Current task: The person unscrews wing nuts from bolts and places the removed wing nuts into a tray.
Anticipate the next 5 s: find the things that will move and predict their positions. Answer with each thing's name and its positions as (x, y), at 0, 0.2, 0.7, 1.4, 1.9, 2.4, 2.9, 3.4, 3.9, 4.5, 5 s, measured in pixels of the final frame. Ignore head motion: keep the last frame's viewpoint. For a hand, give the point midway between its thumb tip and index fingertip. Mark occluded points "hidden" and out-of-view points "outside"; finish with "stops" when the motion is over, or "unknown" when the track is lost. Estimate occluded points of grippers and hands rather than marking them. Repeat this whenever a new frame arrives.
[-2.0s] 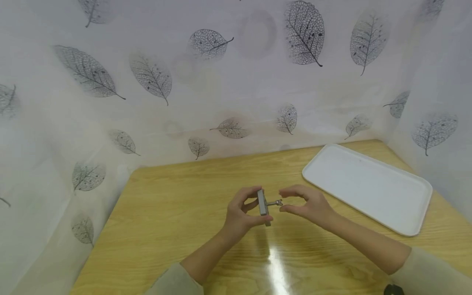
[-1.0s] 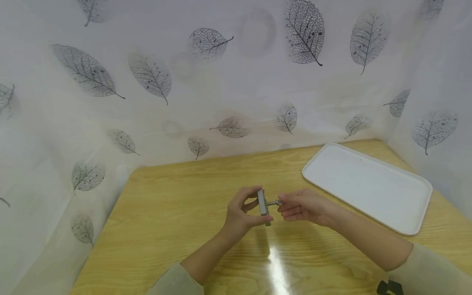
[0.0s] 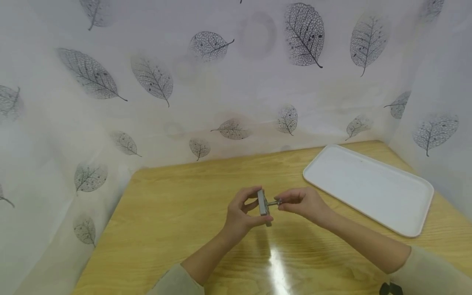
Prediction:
right hand: (277, 205) (279, 205) (278, 205) (279, 200) (278, 205) (279, 205) (279, 207) (281, 207) (284, 198) (279, 204) (277, 204)

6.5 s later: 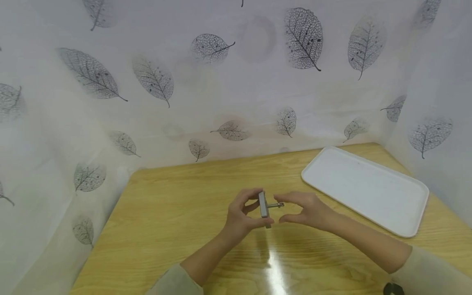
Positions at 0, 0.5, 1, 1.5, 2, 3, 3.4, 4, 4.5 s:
right hand: (278, 211) (283, 199) (282, 204) (280, 208) (278, 205) (279, 208) (283, 197) (282, 204) (281, 206)

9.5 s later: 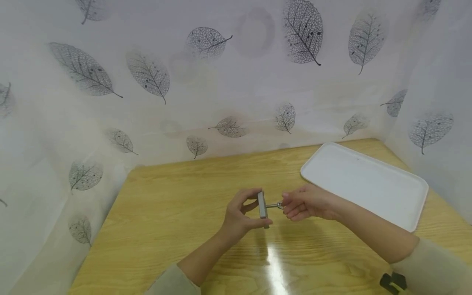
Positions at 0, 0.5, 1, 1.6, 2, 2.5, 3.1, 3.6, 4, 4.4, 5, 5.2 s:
right hand: (282, 203) (284, 210) (281, 211) (284, 208) (278, 212) (279, 201) (280, 201) (277, 204) (279, 206) (277, 205) (275, 207) (276, 201)

